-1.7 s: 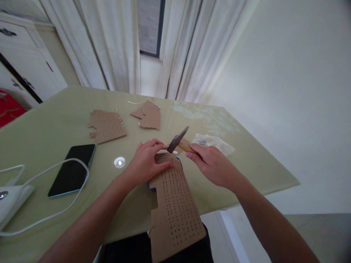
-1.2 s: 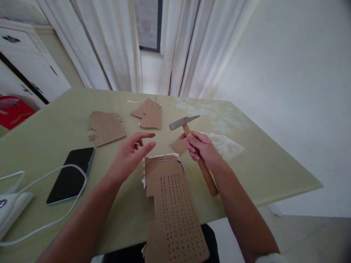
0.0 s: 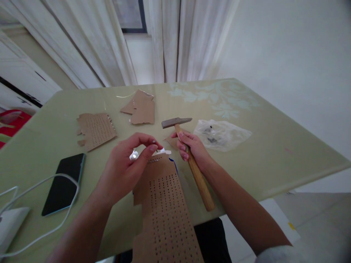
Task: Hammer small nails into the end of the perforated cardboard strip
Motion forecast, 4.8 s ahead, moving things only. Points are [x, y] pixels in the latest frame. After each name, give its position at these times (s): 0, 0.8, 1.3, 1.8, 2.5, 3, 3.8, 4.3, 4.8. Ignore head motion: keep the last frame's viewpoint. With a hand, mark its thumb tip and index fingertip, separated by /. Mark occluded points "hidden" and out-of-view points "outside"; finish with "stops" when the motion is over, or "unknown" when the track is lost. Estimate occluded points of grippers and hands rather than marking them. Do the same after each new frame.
small metal nail: [159, 146] [160, 155] stops
left hand: [153, 146]/[154, 147] [155, 155]/[157, 154] [155, 155]/[157, 155] [155, 155]/[157, 155] stops

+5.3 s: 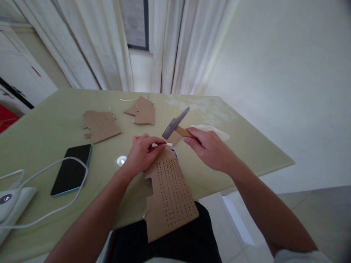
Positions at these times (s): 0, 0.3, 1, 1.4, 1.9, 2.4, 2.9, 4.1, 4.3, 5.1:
wooden-handled hammer: [194, 139] [197, 136] [194, 137] [194, 140] [191, 150] [191, 142] [190, 149] stops
small metal nail: [141, 140] [141, 140] [141, 140] [141, 140] [141, 140] [141, 140] [142, 142] [166, 145] stops
left hand: [164, 145]/[165, 146] [164, 145]/[165, 146] [164, 146]/[166, 147] [166, 150]/[166, 147] [169, 155]/[166, 143] [134, 132]/[133, 133] [139, 142]/[138, 144] [163, 144]/[164, 146] stops
right hand: [185, 138]/[188, 145] [183, 136]/[187, 143] [182, 138]/[184, 143] [182, 140]/[183, 143] [178, 146]/[180, 148] [183, 124]/[177, 128] [184, 129]/[179, 133] [182, 130]/[177, 134] stops

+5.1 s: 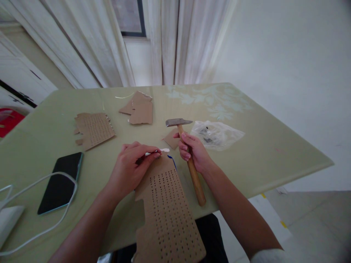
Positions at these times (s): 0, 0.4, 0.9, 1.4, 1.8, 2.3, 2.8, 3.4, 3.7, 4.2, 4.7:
wooden-handled hammer: [189, 156] [189, 156] [191, 158] [191, 154] [193, 156] [204, 146] [199, 170] [197, 158] [198, 145] [194, 168] [194, 171]
long perforated cardboard strip: [166, 202] [167, 204] [169, 206] [170, 204] [171, 204] [171, 205] [169, 206] [163, 207] [167, 202] [163, 206] [159, 208]
small metal nail: [161, 153] [162, 153] [163, 155] [163, 154] [163, 154] [165, 152] [161, 151] [158, 151] [155, 147] [156, 149] [154, 147]
right hand: [180, 133]/[175, 137] [179, 134]/[175, 138] [179, 137]/[175, 140] [181, 152]/[185, 156] [182, 153]/[185, 153] [186, 148]/[190, 151] [181, 149]/[184, 159] [181, 150]/[187, 160] [182, 139]/[188, 149] [176, 154]/[182, 161] [176, 153]/[181, 161]

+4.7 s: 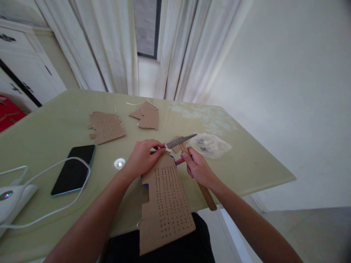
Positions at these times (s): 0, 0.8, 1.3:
wooden-handled hammer: [195, 168] [184, 156] [188, 162]
long perforated cardboard strip: [165, 197] [165, 192] [167, 183]
small metal nail: [165, 145] [159, 140] [161, 144]
left hand: [164, 148]/[166, 150] [160, 143]/[159, 148] [162, 146]/[162, 148]
right hand: [181, 152]/[185, 159] [179, 133]/[176, 139] [180, 137]/[176, 144]

